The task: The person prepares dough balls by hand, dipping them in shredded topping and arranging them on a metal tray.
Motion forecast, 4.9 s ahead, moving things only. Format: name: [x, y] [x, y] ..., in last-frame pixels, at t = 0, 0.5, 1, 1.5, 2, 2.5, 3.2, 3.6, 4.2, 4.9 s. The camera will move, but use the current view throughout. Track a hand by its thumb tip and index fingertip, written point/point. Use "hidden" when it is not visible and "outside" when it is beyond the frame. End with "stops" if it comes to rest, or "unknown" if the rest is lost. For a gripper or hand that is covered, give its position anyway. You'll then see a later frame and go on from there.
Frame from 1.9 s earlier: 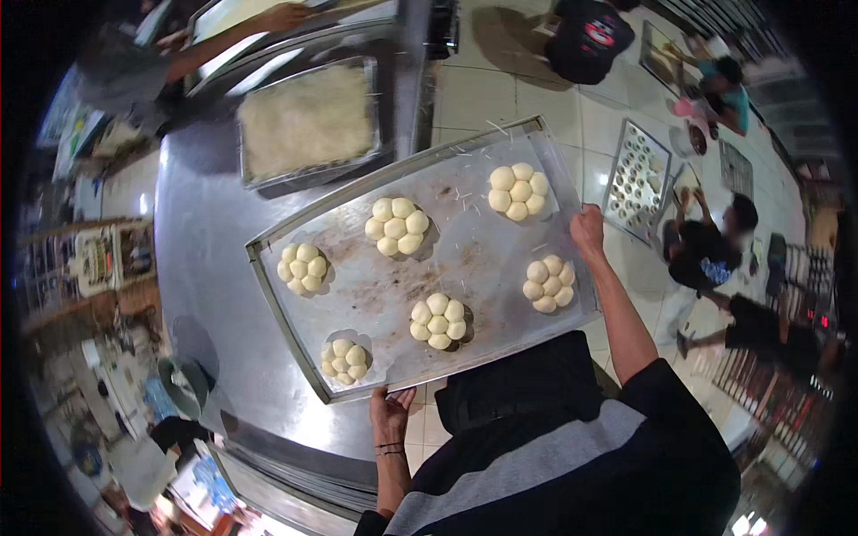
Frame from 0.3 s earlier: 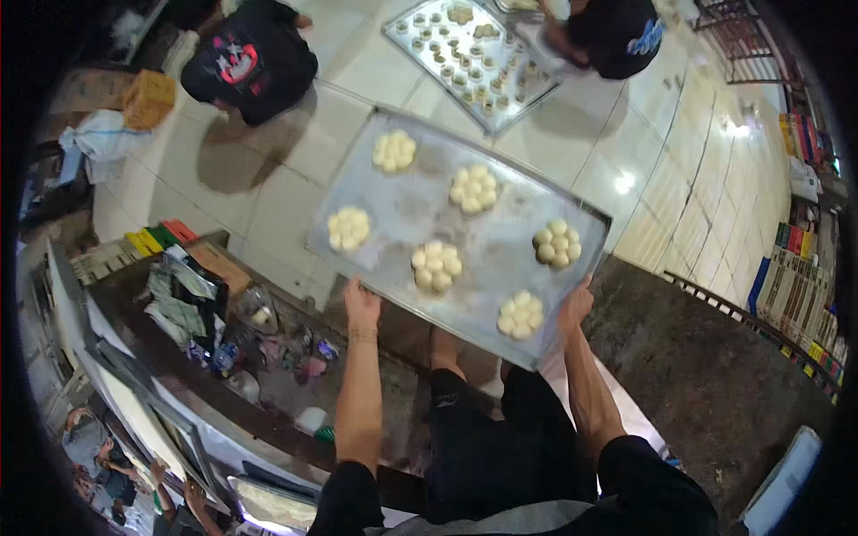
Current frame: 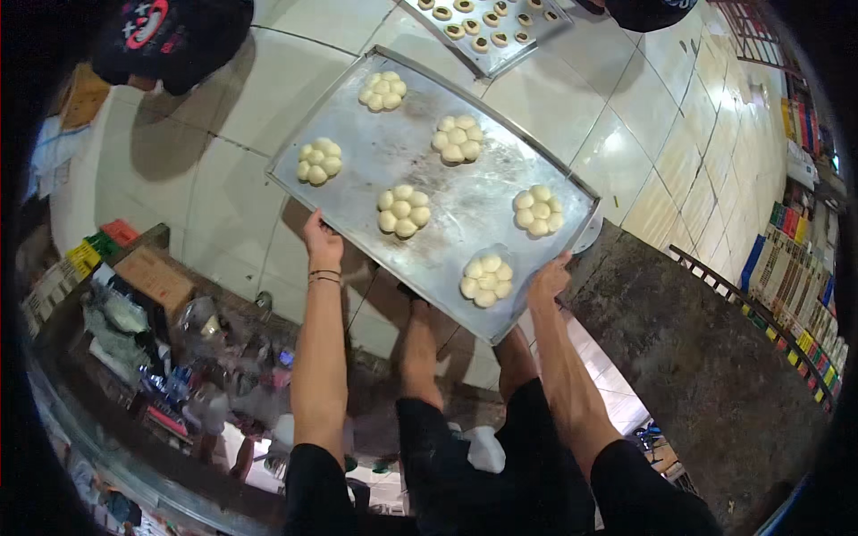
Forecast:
metal tray with six dough clusters: [432, 188] [382, 184] [351, 125] [329, 152] [318, 156] [334, 112] [498, 5] stops
metal tray of chocolate-filled dough: [485, 24] [485, 24] [485, 24] [475, 22] [481, 22] [532, 120] [495, 146] [419, 158] [513, 213] [595, 405]
chocolate-filled dough piece: [521, 36] [521, 36] [521, 36] [521, 36] [551, 115] [625, 222] [627, 255] [622, 184] [544, 8] [478, 286]
chocolate-filled dough piece: [524, 19] [524, 19] [524, 19] [524, 19] [551, 84] [628, 184] [631, 206] [609, 133] [506, 12] [508, 375]
chocolate-filled dough piece: hidden hidden [545, 25] [545, 25] [562, 49] [639, 146] [638, 153] [586, 57] [461, 16] [500, 441]
chocolate-filled dough piece: [551, 15] [551, 15] [551, 15] [551, 15] [579, 46] [658, 165] [661, 177] [641, 61] [667, 51] [504, 467]
chocolate-filled dough piece: hidden [519, 19] [519, 19] [519, 19] [532, 45] [612, 137] [603, 152] [541, 93] [451, 60] [521, 409]
chocolate-filled dough piece: [501, 8] [501, 8] [501, 8] [501, 8] [521, 69] [602, 161] [597, 192] [566, 156] [509, 62] [541, 366]
left hand: [311, 211]/[321, 206] [342, 252]/[352, 246] [359, 333]/[364, 329] [325, 281]/[310, 269] [307, 281]/[295, 270] [321, 236]/[315, 226] [380, 236]/[379, 217] [394, 345]/[365, 303] [550, 237]/[540, 235] [577, 257]/[559, 267]
right hand: [563, 248]/[539, 264] [508, 238]/[497, 240] [463, 223]/[456, 226] [515, 119]/[508, 129] [537, 159]/[536, 157] [600, 292]/[593, 259] [592, 342]/[587, 308] [604, 220]/[598, 217] outside [353, 162]/[368, 141]

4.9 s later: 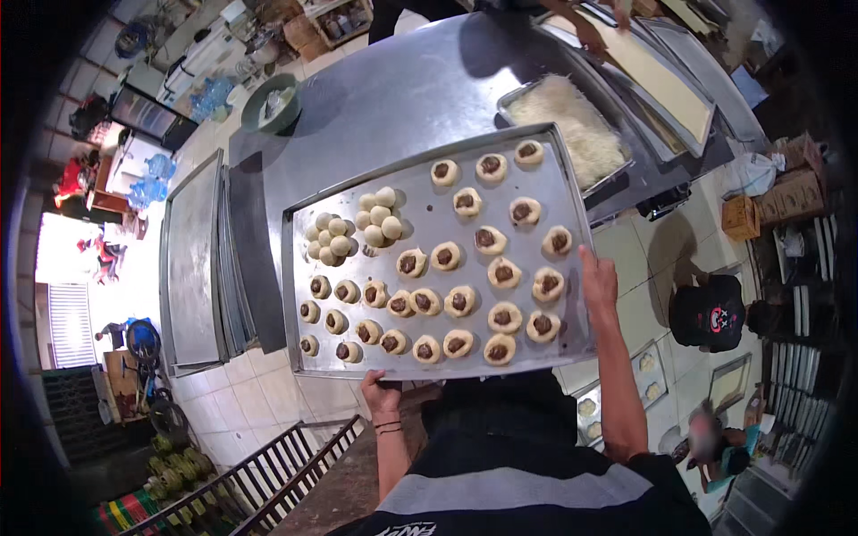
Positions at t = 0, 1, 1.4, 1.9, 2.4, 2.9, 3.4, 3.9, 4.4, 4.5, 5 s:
metal tray of chocolate-filled dough: [429, 257] [362, 249] [346, 205] stops
pan of shredded cheese: [570, 123] [591, 172] [576, 205] [549, 194] [518, 176] stops
chocolate-filled dough piece: [558, 241] [442, 160] [442, 160] [452, 184] [483, 162] [511, 171] [512, 150] [512, 126] [466, 125] [451, 108] [430, 162]
chocolate-filled dough piece: [524, 212] [409, 130] stops
chocolate-filled dough piece: [491, 167] [372, 114] stops
chocolate-filled dough piece: [528, 153] [395, 97] stops
chocolate-filled dough piece: [466, 202] [360, 143] stops
chocolate-filled dough piece: [489, 240] [377, 161] stops
left hand: [380, 371]/[378, 352] [341, 358]/[357, 362] [427, 237]/[430, 236] [454, 191]/[450, 190] [454, 227]/[476, 227] [502, 249]/[498, 241] [487, 238]/[487, 230] [482, 229]/[483, 217] [459, 235]/[448, 201] [460, 232]/[446, 194] [479, 246]/[491, 262]
right hand: [584, 247]/[583, 268] [602, 239]/[602, 239] [583, 280]/[587, 284] [586, 257]/[594, 246] [559, 230]/[558, 216] [520, 252]/[512, 233] [498, 243]/[499, 227] [487, 239]/[495, 244] [477, 257]/[476, 245] [480, 256]/[480, 241] [495, 266]/[492, 258]

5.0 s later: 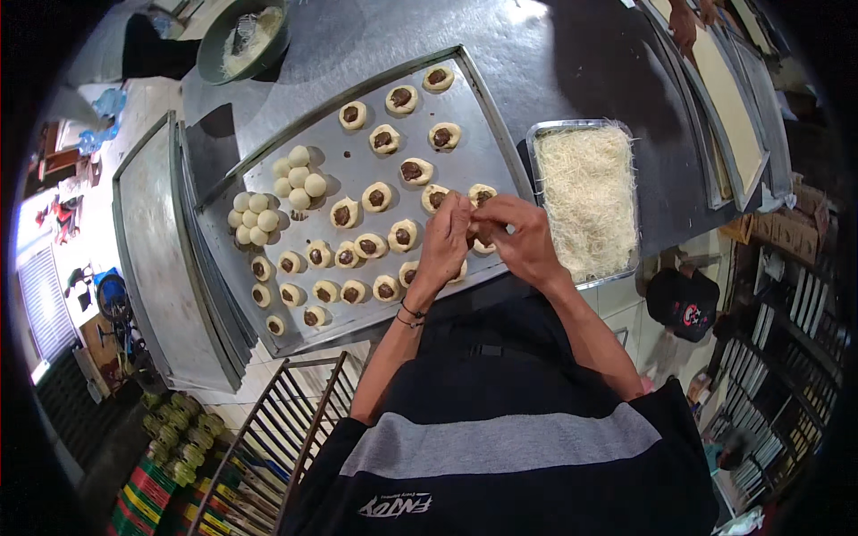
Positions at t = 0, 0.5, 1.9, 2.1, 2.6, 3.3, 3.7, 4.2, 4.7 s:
chocolate-filled dough piece: [472, 218] [517, 164] [410, 112] stops
chocolate-filled dough piece: [444, 137] [444, 137] [488, 179] [479, 187] [482, 183] [475, 190] [464, 201] [476, 198] [473, 190]
left hand: [467, 198]/[476, 212] [483, 165]/[484, 130] [456, 160]/[467, 160] [471, 171]/[463, 164] [472, 187]/[465, 169] [454, 196]/[460, 168] [445, 185]/[457, 172] [438, 179]/[451, 143] [476, 187]/[482, 178]
right hand: [481, 222]/[480, 214] [517, 177]/[524, 169] [502, 194]/[493, 159] [491, 202]/[499, 150] [481, 180]/[483, 171] [466, 187]/[471, 181] [464, 205]/[465, 194] [485, 192]/[478, 180] [487, 192]/[486, 184]

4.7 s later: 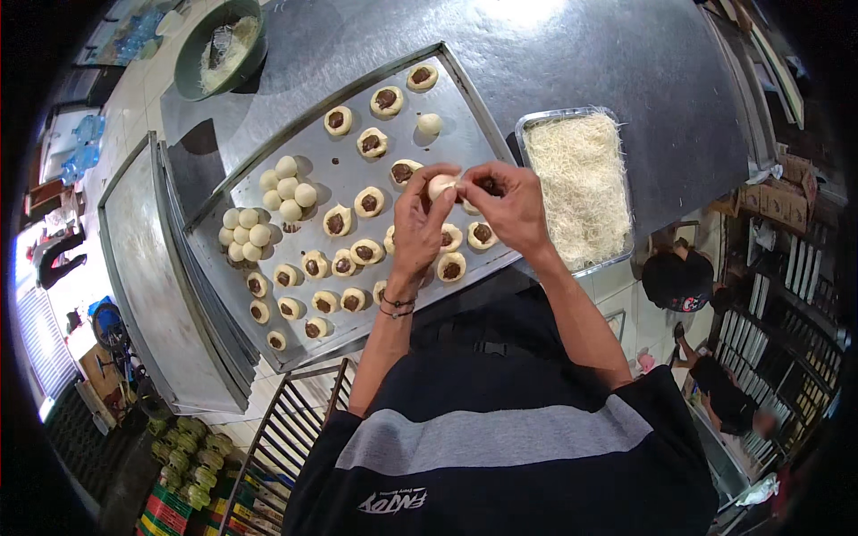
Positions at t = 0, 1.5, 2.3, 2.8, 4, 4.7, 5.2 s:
chocolate-filled dough piece: [442, 189] [400, 107] stops
chocolate-filled dough piece: [386, 100] [479, 173] [497, 199] [510, 211] [454, 179] [444, 144] [387, 107]
chocolate-filled dough piece: [422, 76] [422, 76] [422, 76] [422, 76] [422, 76] [415, 108] [465, 142]
left hand: [450, 185]/[455, 176] [415, 160]/[448, 157] [452, 199]/[450, 187] [461, 209]/[462, 179] [457, 188]/[465, 186] [399, 116]/[398, 104] [423, 142]/[445, 130]
right hand: [462, 189]/[461, 182] [514, 184]/[513, 173] [462, 201]/[463, 187] [455, 205]/[459, 201] [471, 193]/[467, 187] [450, 153]/[458, 150] [528, 167]/[525, 157]

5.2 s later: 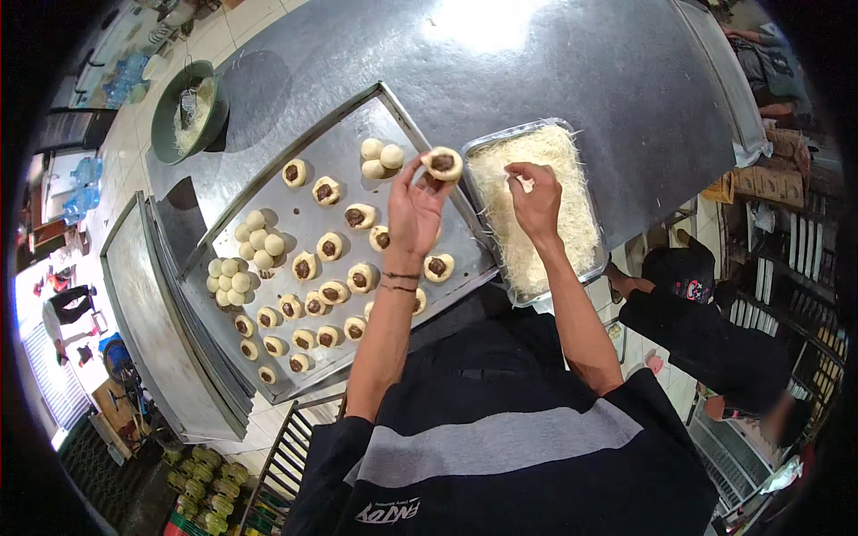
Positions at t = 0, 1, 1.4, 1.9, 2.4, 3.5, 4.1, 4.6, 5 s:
chocolate-filled dough piece: [442, 163] [465, 212] [450, 225] [418, 237] [419, 225] [347, 135] stops
chocolate-filled dough piece: [326, 190] [326, 190] [326, 190] [326, 190] [326, 190] [354, 202] [450, 198] [452, 207] [447, 206]
left hand: [403, 168]/[424, 154] [440, 201]/[443, 187] [440, 214]/[405, 161] [409, 204]/[388, 159] [429, 202]/[445, 217] [338, 198]/[345, 204] [426, 189]/[440, 187] [444, 203]/[436, 191] [435, 193]/[431, 181]
right hand: [510, 179]/[506, 170] [447, 204]/[449, 199] [439, 214]/[442, 208] [436, 219]/[437, 208] [447, 217]/[444, 215] [479, 157]/[477, 137] [471, 200]/[468, 185] [456, 219]/[453, 188] [449, 210]/[447, 197]

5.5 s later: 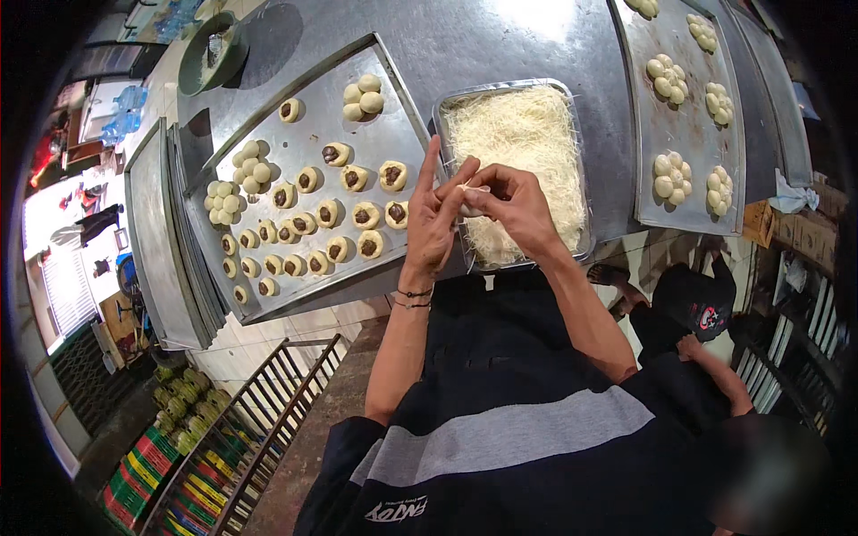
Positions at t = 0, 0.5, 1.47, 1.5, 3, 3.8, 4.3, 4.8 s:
chocolate-filled dough piece: [471, 200] [432, 203] [455, 92] [453, 100] [351, 75] stops
chocolate-filled dough piece: [335, 154] [335, 154] [436, 189] [437, 191] [478, 182] [475, 183] [443, 203] [426, 203]
left hand: [459, 182]/[436, 141] [407, 181]/[406, 136] [452, 169]/[441, 159] [452, 173]/[443, 167] [473, 179]/[461, 167] [456, 171]/[457, 159] [431, 193]/[443, 174] [401, 191]/[434, 154]
right hand: [467, 196]/[468, 188] [451, 201]/[458, 195] [471, 103]/[477, 92] [470, 108]/[476, 97] [497, 191]/[498, 160] [473, 199]/[476, 179] [453, 210]/[451, 194] [452, 206]/[458, 196]

